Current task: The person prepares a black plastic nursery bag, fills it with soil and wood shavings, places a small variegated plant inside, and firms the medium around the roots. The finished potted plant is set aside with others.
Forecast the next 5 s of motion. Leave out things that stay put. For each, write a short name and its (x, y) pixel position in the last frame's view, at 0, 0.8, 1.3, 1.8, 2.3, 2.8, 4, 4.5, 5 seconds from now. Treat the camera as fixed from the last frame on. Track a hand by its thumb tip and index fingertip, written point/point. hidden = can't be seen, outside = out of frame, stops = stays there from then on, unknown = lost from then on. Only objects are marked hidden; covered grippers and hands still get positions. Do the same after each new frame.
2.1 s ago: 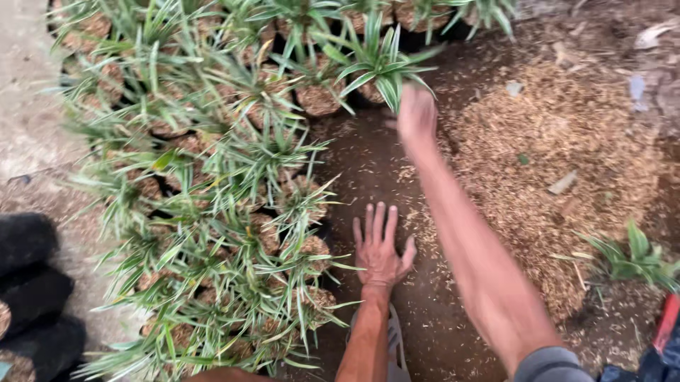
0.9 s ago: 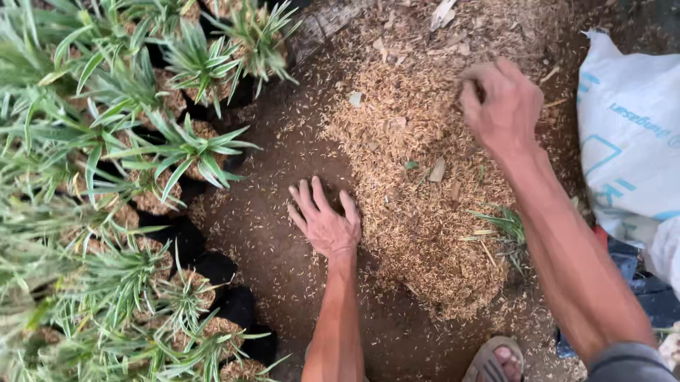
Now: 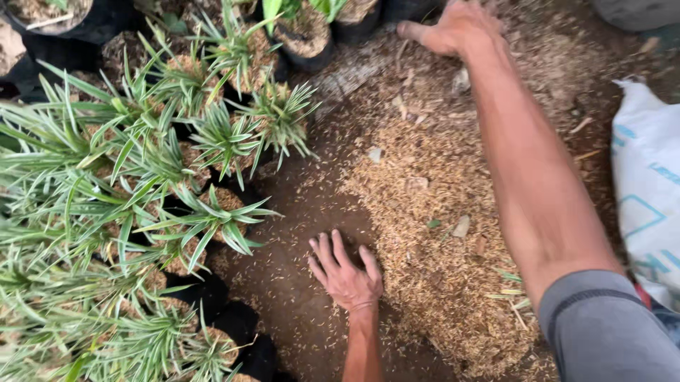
pile of wood shavings: (441, 223) (446, 219) (440, 222) (439, 223) (438, 223) (444, 248) (423, 268) (429, 260) (429, 260)
left hand: (361, 247)/(334, 232) (359, 245)/(332, 230) (355, 249)/(329, 234) (352, 250)/(327, 234) (349, 252)/(325, 235) (347, 263)/(326, 245) outside/(447, 376) outside outside
right hand: (398, 45)/(446, 2) (489, 171)/(494, 148) (491, 155)/(501, 144) unknown

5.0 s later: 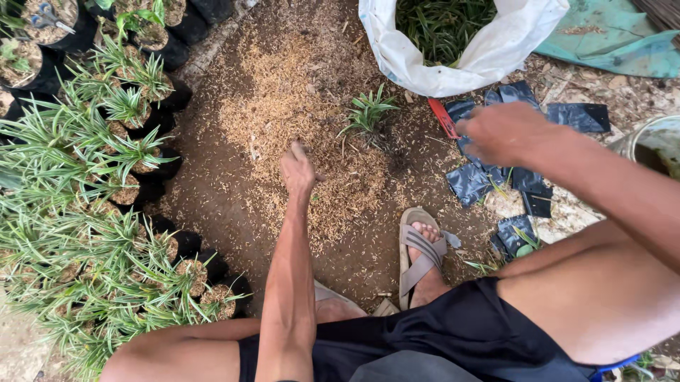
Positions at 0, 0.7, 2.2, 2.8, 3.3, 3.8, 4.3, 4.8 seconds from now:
small variegated plant: (368, 116) (373, 112) (439, 140) stops
black soil bucket: outside outside outside outside (355, 9) (353, 9) outside (350, 18)
left hand: (293, 140)/(305, 143) (313, 131)/(292, 122) (256, 129)/(240, 131) (259, 137)/(238, 138) (235, 120)/(225, 123) (339, 70)/(303, 84) (338, 70)/(317, 78) (335, 91)/(328, 101)
right hand: (466, 152)/(464, 135) (371, 127)/(387, 124) outside unknown

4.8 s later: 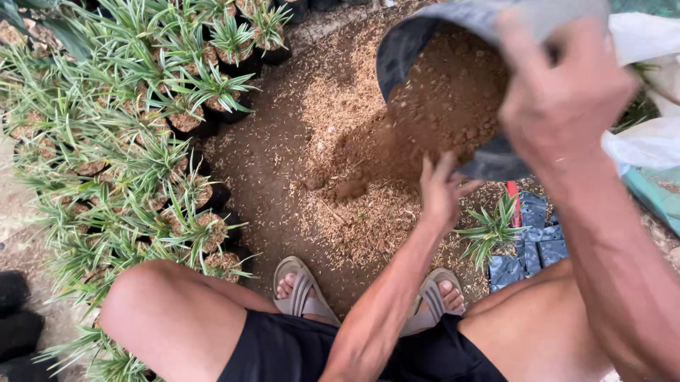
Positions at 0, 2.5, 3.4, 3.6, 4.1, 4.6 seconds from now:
pile of wood shavings: (356, 149) (356, 149) (356, 149) (372, 135) (387, 144) (384, 155)
left hand: (445, 152)/(422, 150) (285, 229)/(264, 216) (391, 136)/(364, 125) (393, 144)/(376, 132) (386, 89)/(396, 99) (380, 97)/(358, 74)
right hand: (550, 75)/(513, 31) (465, 96)/(459, 83) (391, 143)/(416, 131) (413, 138)/(416, 134) (434, 105)/(435, 99) (434, 97)/(440, 71)

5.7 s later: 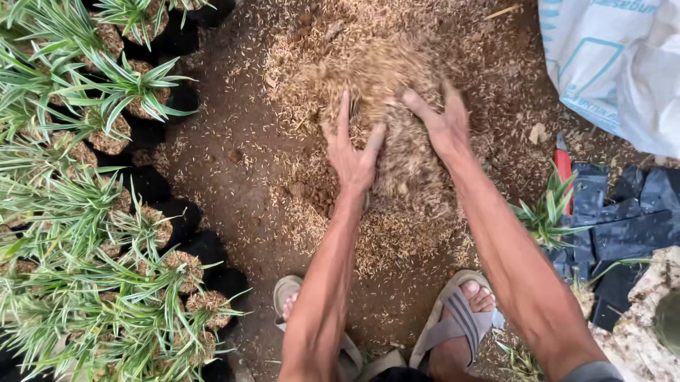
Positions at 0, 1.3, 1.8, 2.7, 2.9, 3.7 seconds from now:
pile of wood shavings: (382, 122) (380, 126) (395, 120) (386, 111) (396, 108) (393, 99)
left hand: (378, 124)/(340, 89) (344, 153)/(325, 137) (381, 180)/(351, 173) (338, 171)/(335, 141) (342, 174)/(306, 154) (406, 152)/(383, 114)
right hand: (411, 95)/(445, 79) (463, 148)/(468, 97) (483, 151)/(472, 135) (445, 168)/(449, 154) (497, 150)/(529, 114) (457, 127)/(475, 72)

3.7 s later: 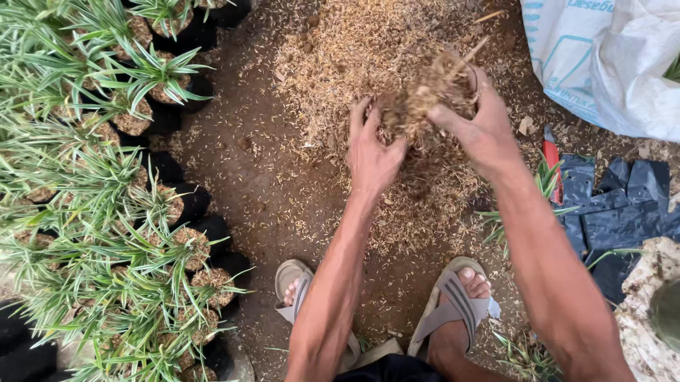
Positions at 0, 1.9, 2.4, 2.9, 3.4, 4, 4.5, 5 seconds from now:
black plastic nursery bag: (541, 255) (541, 255) (541, 255) (541, 255) (541, 255) (542, 265) outside hidden
pile of wood shavings: (388, 95) (390, 96) (403, 104) (405, 104) (411, 126) stops
left hand: (398, 142)/(378, 108) outside (401, 106)/(384, 67) (365, 105)/(343, 83) (357, 179)/(324, 168) (326, 191)/(317, 124) outside/(475, 318) unknown
right hand: (440, 114)/(456, 68) outside (452, 78)/(456, 49) (375, 222)/(348, 215) (456, 215)/(464, 213) (515, 273)/(525, 271) outside unknown

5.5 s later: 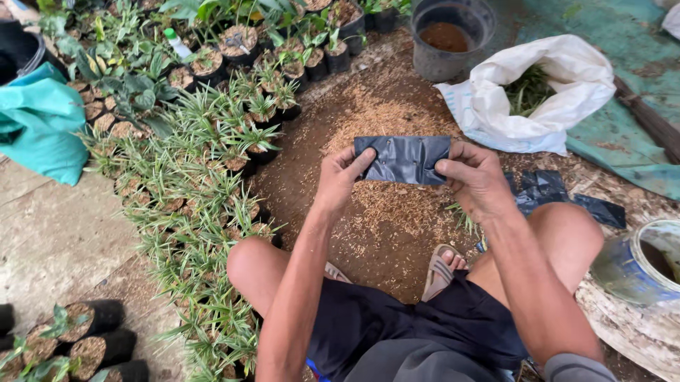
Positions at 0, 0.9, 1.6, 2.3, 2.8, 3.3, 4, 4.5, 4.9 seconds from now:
black plastic nursery bag: (402, 159) (369, 207) (373, 201) (390, 189) (376, 190) (381, 186) (398, 158) (384, 165) (385, 160)
left hand: (371, 155)/(375, 149) (365, 194)/(371, 196) (369, 192)/(365, 187) (385, 188)/(378, 175) (371, 190)/(370, 181) (363, 187)/(362, 170) (386, 154)/(378, 142) (381, 171)/(387, 145) (375, 176)/(380, 149)
right hand: (440, 166)/(445, 162) (366, 203)/(364, 192) (382, 201)/(379, 189) (382, 189)/(379, 186) (382, 189)/(382, 180) (391, 179)/(393, 172) (395, 170)/(389, 166) (386, 178)/(382, 176) (381, 171)/(376, 164)

